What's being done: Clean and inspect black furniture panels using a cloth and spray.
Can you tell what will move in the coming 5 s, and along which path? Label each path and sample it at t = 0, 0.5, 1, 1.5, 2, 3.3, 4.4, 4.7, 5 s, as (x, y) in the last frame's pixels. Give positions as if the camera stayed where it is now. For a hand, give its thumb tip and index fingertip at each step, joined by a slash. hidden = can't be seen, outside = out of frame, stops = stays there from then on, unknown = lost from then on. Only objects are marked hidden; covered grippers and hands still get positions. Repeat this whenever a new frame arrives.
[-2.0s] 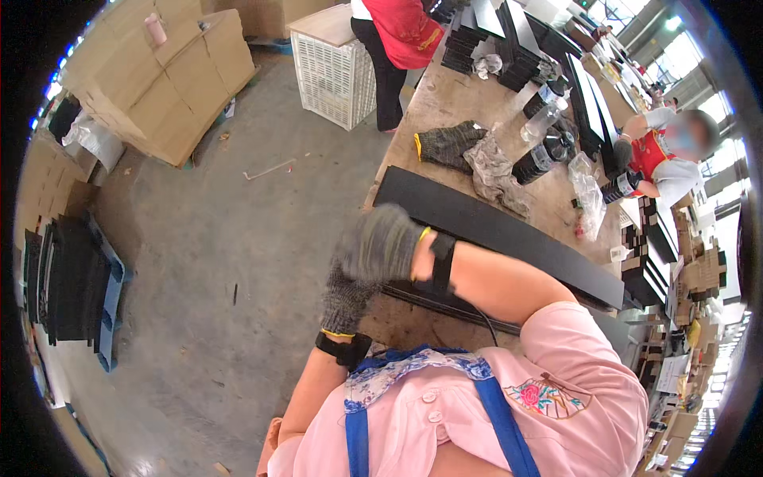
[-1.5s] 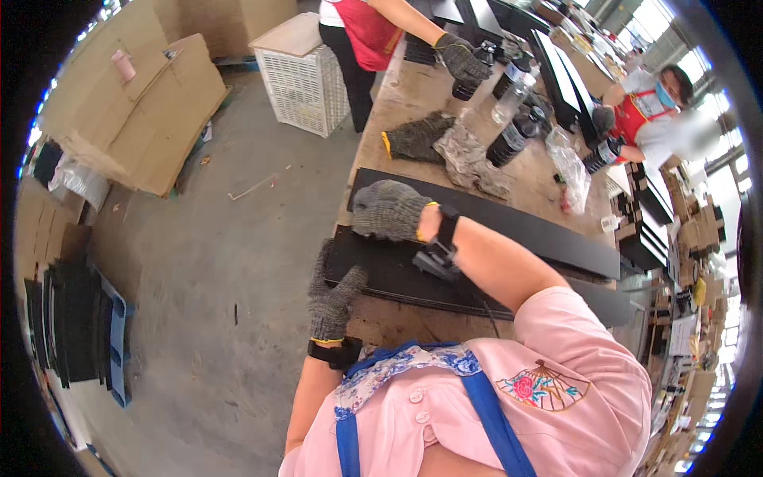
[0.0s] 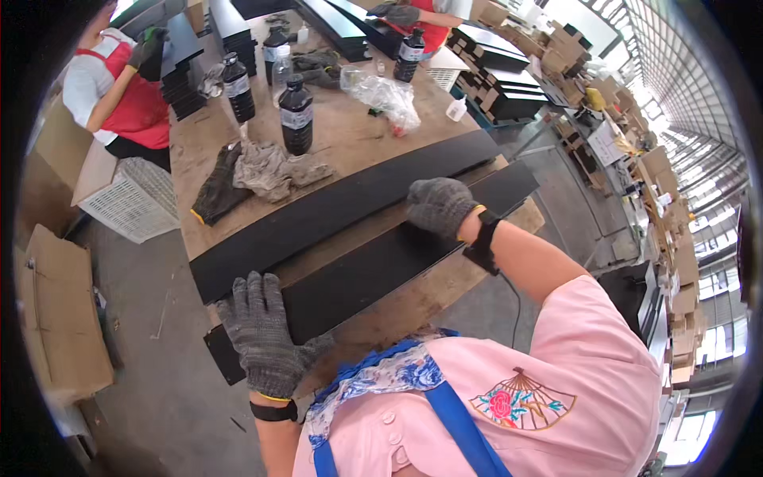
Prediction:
plastic bottle of black liquid: (296, 117) (296, 117) (296, 117) (296, 117) (249, 151) (390, 182) (453, 114) (440, 129) (450, 126)
small green sponge stained black: hidden hidden hidden hidden (502, 151) (422, 161) (444, 149) (448, 149) (445, 142)
left hand: (323, 332)/(272, 274) (350, 319)/(308, 259) (353, 318)/(309, 259) (293, 272)/(261, 245) (256, 147)/(246, 143) (386, 224)/(350, 175) (406, 126)/(431, 80) (401, 163)/(403, 103) (405, 146)/(420, 95)
right hand: (397, 222)/(403, 216) (431, 203)/(434, 206) (474, 181)/(478, 176) (512, 146)/(507, 145) (511, 150)/(506, 151) (434, 152)/(421, 161) (456, 148)/(439, 153) stops

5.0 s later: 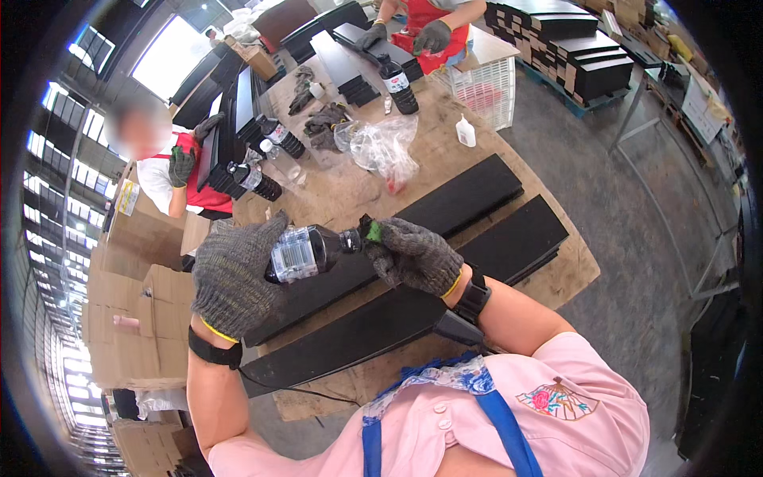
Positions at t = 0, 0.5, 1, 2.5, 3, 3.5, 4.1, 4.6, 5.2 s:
plastic bottle of black liquid: (304, 252) (316, 225) (299, 227) (300, 244) (308, 221) (311, 230) (288, 203) stops
small green sponge stained black: (371, 230) (373, 230) (373, 230) (364, 246) (375, 228) (371, 230) (382, 217) (378, 225) (499, 188)
left hand: (287, 273)/(283, 220) (277, 222)/(301, 183) (272, 262)/(288, 189) (264, 272)/(287, 208) (267, 231)/(300, 178) (278, 243)/(303, 190) (284, 240)/(284, 185) (300, 207)/(287, 192) (303, 234)/(301, 217)
right hand: (387, 229)/(369, 237) (385, 227)/(372, 234) (392, 231)/(371, 237) (375, 241)/(363, 246) (387, 225)/(373, 235) (384, 226)/(373, 239) (399, 218)/(378, 224) (391, 221)/(383, 227) (509, 195)/(490, 190)

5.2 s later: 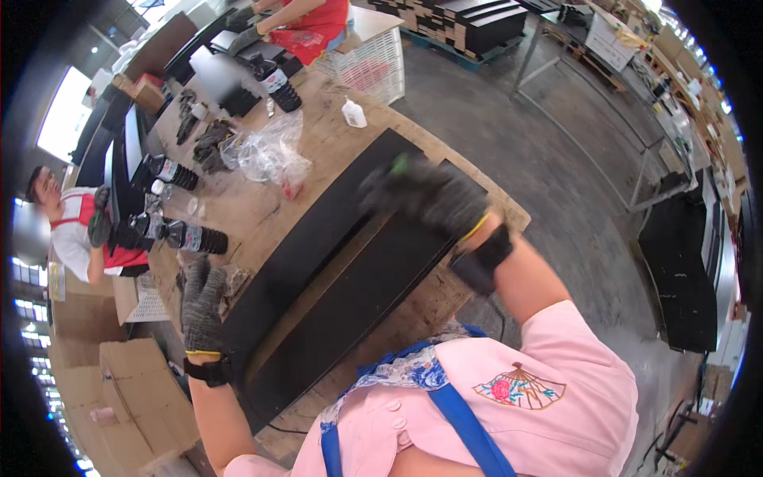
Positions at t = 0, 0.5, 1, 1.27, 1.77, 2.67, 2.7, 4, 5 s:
small green sponge stained black: (397, 167) (432, 157) (498, 106) (353, 249) (210, 409) (242, 355) (252, 341) hidden (450, 151)
left hand: (213, 274)/(206, 256) (428, 279)/(407, 236) (242, 398)/(222, 390) (237, 435)/(227, 430) (242, 429)/(230, 418) (240, 434)/(217, 433) (241, 435)/(217, 432) (314, 384)/(261, 350) (315, 384)/(262, 353)
right hand: (409, 172)/(387, 172) (449, 155)/(428, 152) (518, 112)/(487, 98) (489, 15)/outside (205, 407)/(204, 401) (236, 355)/(232, 349) (244, 344)/(244, 330) (331, 290)/(339, 278) (451, 143)/(455, 148)

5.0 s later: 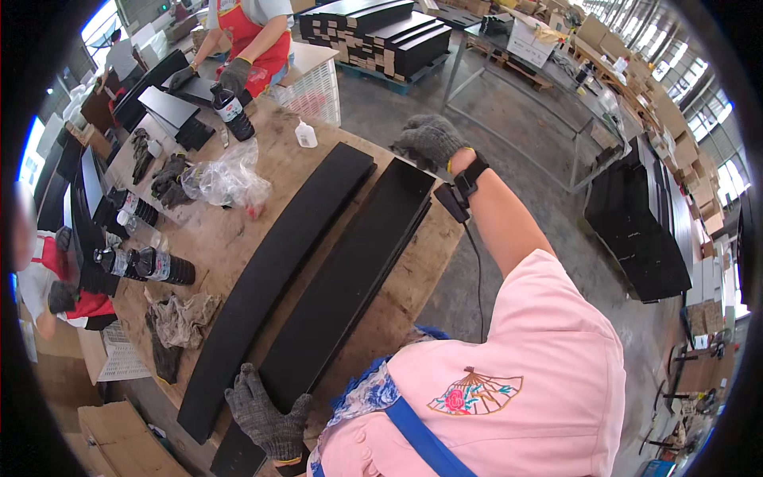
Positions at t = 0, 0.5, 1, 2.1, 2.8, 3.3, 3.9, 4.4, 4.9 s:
small green sponge stained black: (398, 150) (429, 176) hidden (356, 306) (327, 344) (308, 370) hidden hidden (298, 438)
left hand: (308, 394)/(249, 370) (306, 396)/(247, 369) (304, 393)/(246, 366) (305, 399)/(259, 366) (208, 446)/(204, 432) (214, 445)/(215, 432) (214, 441)/(220, 429) (214, 444)/(219, 429) (240, 463)/(204, 448)
right hand: (399, 142)/(402, 148) (434, 178)/(438, 178) (379, 271)/(377, 262) (359, 309)/(365, 301) (328, 344)/(332, 336) (311, 376)/(315, 374) (273, 449)/(264, 443) outside (308, 450)/(299, 435)

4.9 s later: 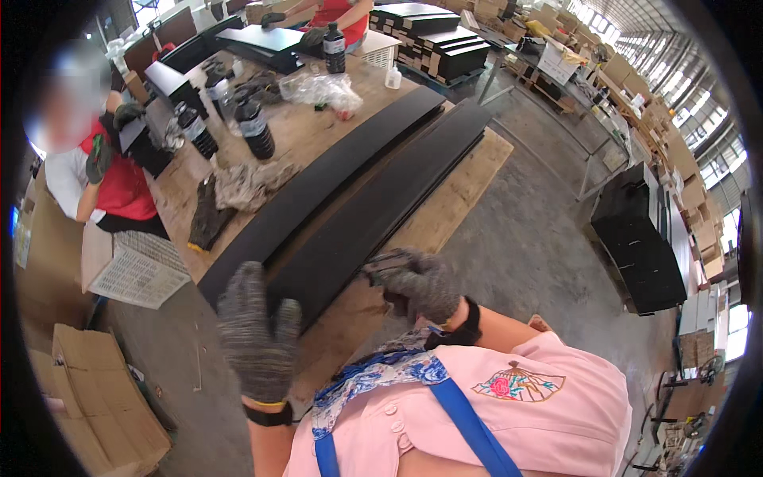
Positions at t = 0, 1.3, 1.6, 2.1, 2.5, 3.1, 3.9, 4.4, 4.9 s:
small green sponge stained black: (370, 272) (401, 142) (477, 88) (425, 113) hidden hidden hidden hidden hidden
long black furniture panel: (367, 212) (377, 182) (371, 206) (360, 235) stops
left hand: (286, 303)/(254, 267) (371, 218)/(341, 176) (383, 240)/(355, 176) (404, 204)/(380, 168) (256, 414)/(241, 408) (286, 335)/(247, 340) (283, 341)/(252, 350) (260, 375)/(229, 388) (314, 261)/(269, 242)
right hand: (379, 286)/(370, 272) (418, 144)/(409, 140) (478, 91)/(473, 87) (435, 114)/(421, 110) (505, 64)/(487, 58) (235, 358)/(229, 359) (249, 307)/(243, 314) (327, 215)/(328, 205) (412, 127)/(414, 123)

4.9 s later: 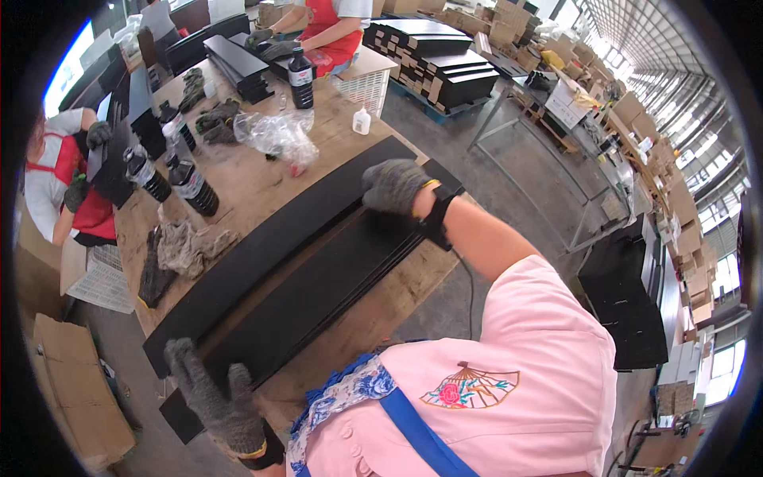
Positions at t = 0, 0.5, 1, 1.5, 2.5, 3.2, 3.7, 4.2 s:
small green sponge stained black: hidden (437, 161) (460, 184) (381, 240) (173, 392) (426, 243) (395, 254) (453, 149)
long black furniture panel: (320, 279) (320, 279) (320, 279) (320, 279) (320, 279) (324, 273) (268, 215) (272, 225)
left hand: (230, 366)/(186, 347) (316, 340)/(269, 281) (301, 341)/(271, 281) (208, 362)/(186, 336) (156, 463)/(146, 428) (292, 350)/(266, 285) (243, 289)/(225, 226) (242, 291)/(215, 255)
right hand: (369, 196)/(375, 189) (441, 160)/(443, 164) (465, 188)/(464, 188) (349, 325)/(346, 321) (183, 390)/(173, 387) (438, 248)/(428, 238) (401, 261)/(390, 249) (458, 161)/(448, 151)

